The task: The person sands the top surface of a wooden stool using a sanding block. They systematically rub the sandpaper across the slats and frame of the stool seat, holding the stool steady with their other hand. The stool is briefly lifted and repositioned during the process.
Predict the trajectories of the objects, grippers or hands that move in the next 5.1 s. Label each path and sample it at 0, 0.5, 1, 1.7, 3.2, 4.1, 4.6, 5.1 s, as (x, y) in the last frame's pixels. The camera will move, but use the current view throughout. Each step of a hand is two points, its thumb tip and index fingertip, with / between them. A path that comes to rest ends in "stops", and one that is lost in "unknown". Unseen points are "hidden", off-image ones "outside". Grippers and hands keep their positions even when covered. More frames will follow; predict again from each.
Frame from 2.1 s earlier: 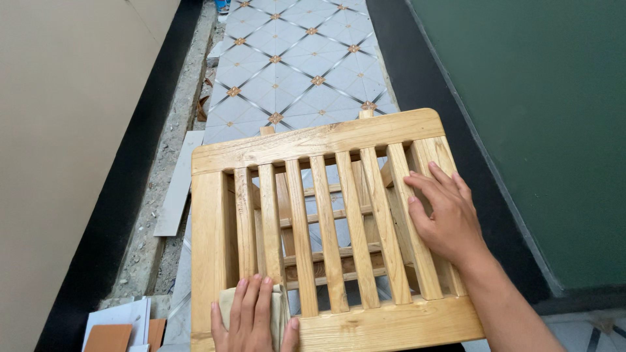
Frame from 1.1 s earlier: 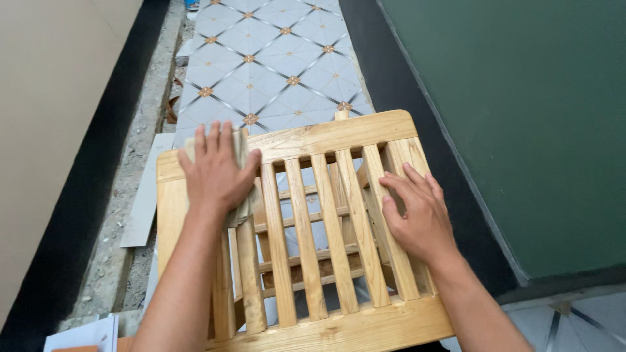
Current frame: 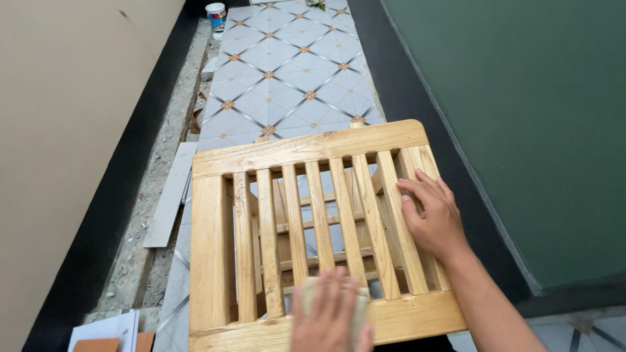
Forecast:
folded beige sandpaper pad: (335, 311) (212, 277) (334, 196) (240, 303) (226, 311) (275, 296) (284, 298) (227, 290)
left hand: (369, 322)/(349, 275) (230, 243)/(195, 218) (373, 187)/(354, 156) (269, 291)/(240, 253) (246, 281)/(209, 255) (306, 277)/(274, 236) (316, 275)/(283, 238) (249, 257)/(214, 233)

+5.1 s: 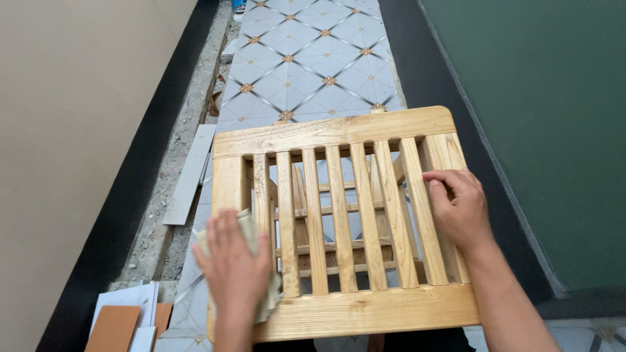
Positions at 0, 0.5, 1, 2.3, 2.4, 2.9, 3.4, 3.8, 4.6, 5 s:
folded beige sandpaper pad: (240, 264) (293, 267) (325, 275) (250, 218) (300, 225) (250, 253) (270, 201) (232, 168) (348, 193) (354, 224)
left hand: (263, 234)/(230, 207) (328, 244)/(302, 202) (365, 263)/(346, 218) (277, 190)/(238, 166) (334, 202)/(307, 165) (287, 252)/(276, 214) (277, 211)/(265, 197) (251, 164)/(226, 140) (339, 235)/(379, 210) (301, 230)/(304, 205)
right hand: (436, 183)/(428, 178) (435, 182)/(426, 178) (435, 183)/(427, 179) (435, 183)/(428, 178) (434, 183)/(427, 179) (436, 184)/(428, 180) (437, 186)/(429, 182) (436, 187)/(428, 183) (437, 188)/(430, 184) (373, 217)/(371, 189)

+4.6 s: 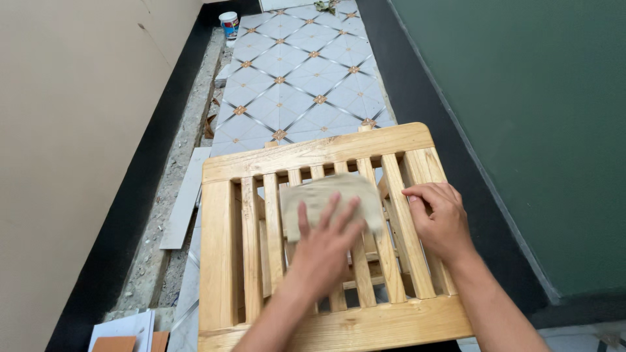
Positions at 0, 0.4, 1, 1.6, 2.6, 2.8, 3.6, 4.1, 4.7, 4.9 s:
folded beige sandpaper pad: (331, 207) (337, 238) (328, 171) (282, 190) (315, 191) (365, 157) (400, 158) (401, 148) (393, 178) (406, 228)
left hand: (325, 249)/(362, 222) (288, 247)/(289, 222) (251, 228)/(225, 205) (247, 228)/(223, 205) (245, 228)/(222, 204) (244, 227)/(220, 204) (259, 231)/(232, 207) (258, 230)/(237, 211) stops
right hand: (414, 197)/(407, 193) (354, 230)/(351, 202) (302, 177)/(303, 143) (268, 212)/(257, 182) (307, 207)/(294, 178) (339, 159)/(342, 130) (373, 165)/(370, 135) (378, 156)/(378, 129) (370, 188)/(365, 158) (390, 247)/(376, 209)

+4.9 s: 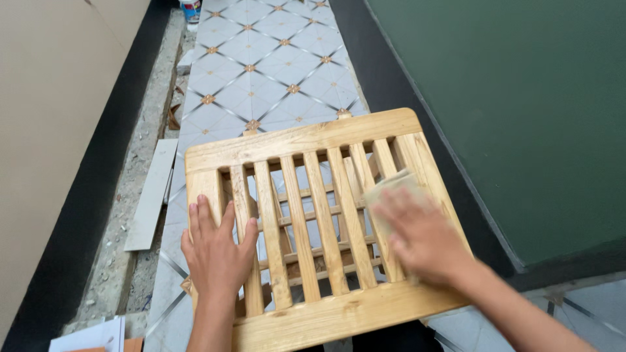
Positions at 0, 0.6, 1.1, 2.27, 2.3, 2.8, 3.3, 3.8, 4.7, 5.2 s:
folded beige sandpaper pad: (406, 215) (403, 237) (403, 256) (439, 261) (443, 251) (447, 234) (432, 219) (421, 200) (415, 174) (413, 142)
right hand: (390, 235)/(376, 198) (382, 254)/(374, 214) (385, 284)/(375, 243) (413, 277)/(406, 238) (421, 266)/(416, 226) (423, 245)/(422, 208) (408, 228)/(406, 194) (397, 203)/(398, 170) (394, 181)/(390, 149) (391, 145)/(391, 116)

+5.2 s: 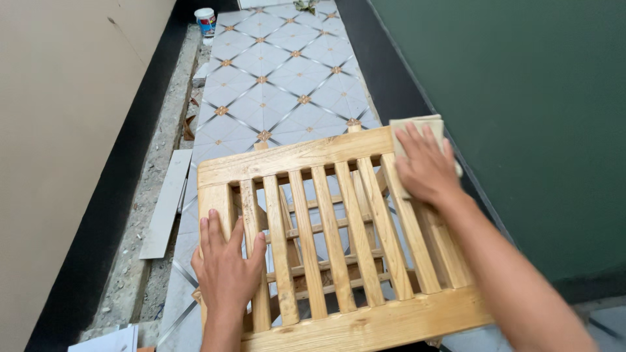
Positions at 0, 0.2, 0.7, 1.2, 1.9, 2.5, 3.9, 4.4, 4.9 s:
folded beige sandpaper pad: (423, 154) (365, 156) (328, 189) (320, 206) (349, 288) (412, 270) (336, 310) (295, 302) (304, 313)
left hand: (262, 236)/(240, 217) (260, 238)/(239, 219) (256, 235)/(240, 221) (248, 233)/(238, 219) (243, 235)/(207, 218) (247, 235)/(206, 216) (242, 238)/(203, 216) (292, 303)/(264, 268) (336, 337)/(328, 302)
right hand: (401, 157)/(400, 128) (345, 167)/(340, 137) (311, 214)/(299, 176) (298, 233)/(290, 193) (339, 329)/(320, 290) (390, 296)/(383, 252) (324, 344)/(305, 311) (311, 302)/(296, 270) (433, 260)/(433, 234)

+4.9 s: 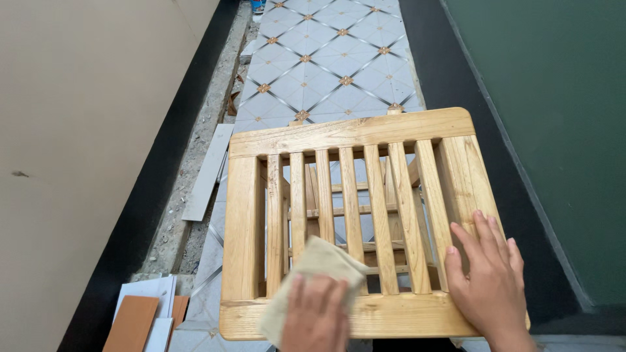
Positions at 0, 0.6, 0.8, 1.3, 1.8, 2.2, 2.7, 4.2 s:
folded beige sandpaper pad: (315, 288) (257, 291) (339, 308) (323, 300) (317, 307) (317, 300) (315, 296) (280, 281)
left hand: (344, 315)/(339, 281) (303, 286)/(280, 253) (378, 332)/(359, 288) (358, 321)/(340, 276) (352, 322)/(329, 280) (351, 311)/(330, 271) (351, 302)/(327, 261) (310, 274)/(281, 238)
right hand: (452, 251)/(456, 225) (449, 251)/(452, 226) (447, 251)/(450, 226) (449, 253)/(453, 228) (448, 252)/(452, 228) (446, 254)/(450, 229) (444, 254)/(450, 227) (432, 261)/(431, 224)

